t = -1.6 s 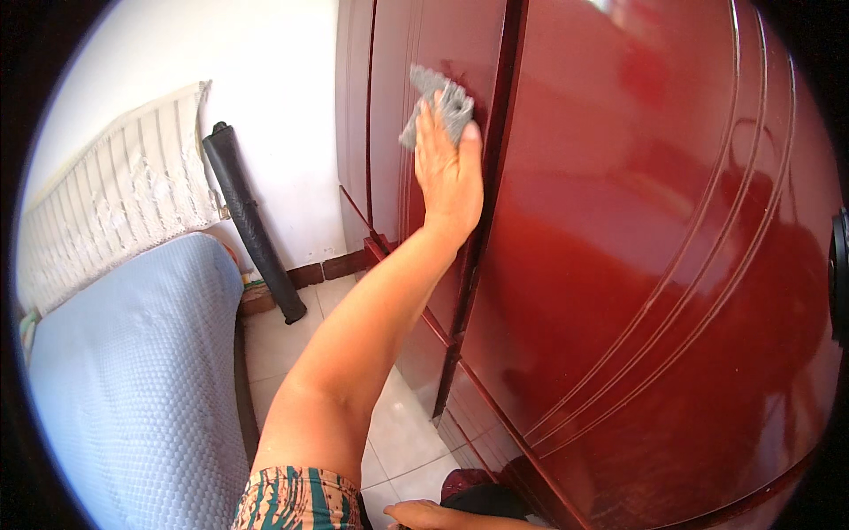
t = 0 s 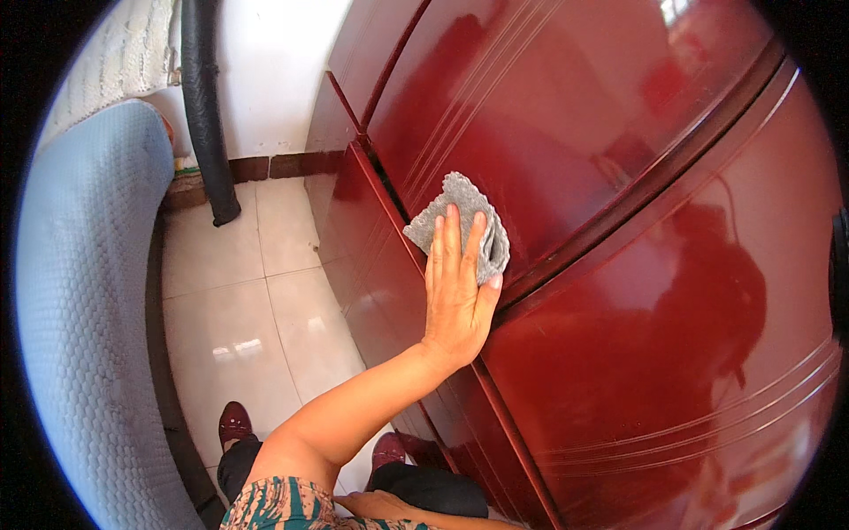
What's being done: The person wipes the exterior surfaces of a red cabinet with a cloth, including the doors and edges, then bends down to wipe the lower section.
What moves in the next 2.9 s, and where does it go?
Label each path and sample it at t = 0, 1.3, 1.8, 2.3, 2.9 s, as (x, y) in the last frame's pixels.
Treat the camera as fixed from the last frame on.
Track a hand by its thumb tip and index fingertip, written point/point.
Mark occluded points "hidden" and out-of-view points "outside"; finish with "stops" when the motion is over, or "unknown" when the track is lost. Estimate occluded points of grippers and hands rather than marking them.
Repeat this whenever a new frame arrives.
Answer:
gray cleaning cloth: (459, 228) (570, 400) (700, 347) (821, 171) (718, 303)
left hand: (490, 273)/(471, 216) (565, 457)/(597, 416) (671, 431)/(717, 359) (806, 268)/(822, 171) (686, 393)/(736, 312)
right hand: (347, 511)/(335, 499) (329, 491)/(321, 467) (320, 478)/(322, 463) stops

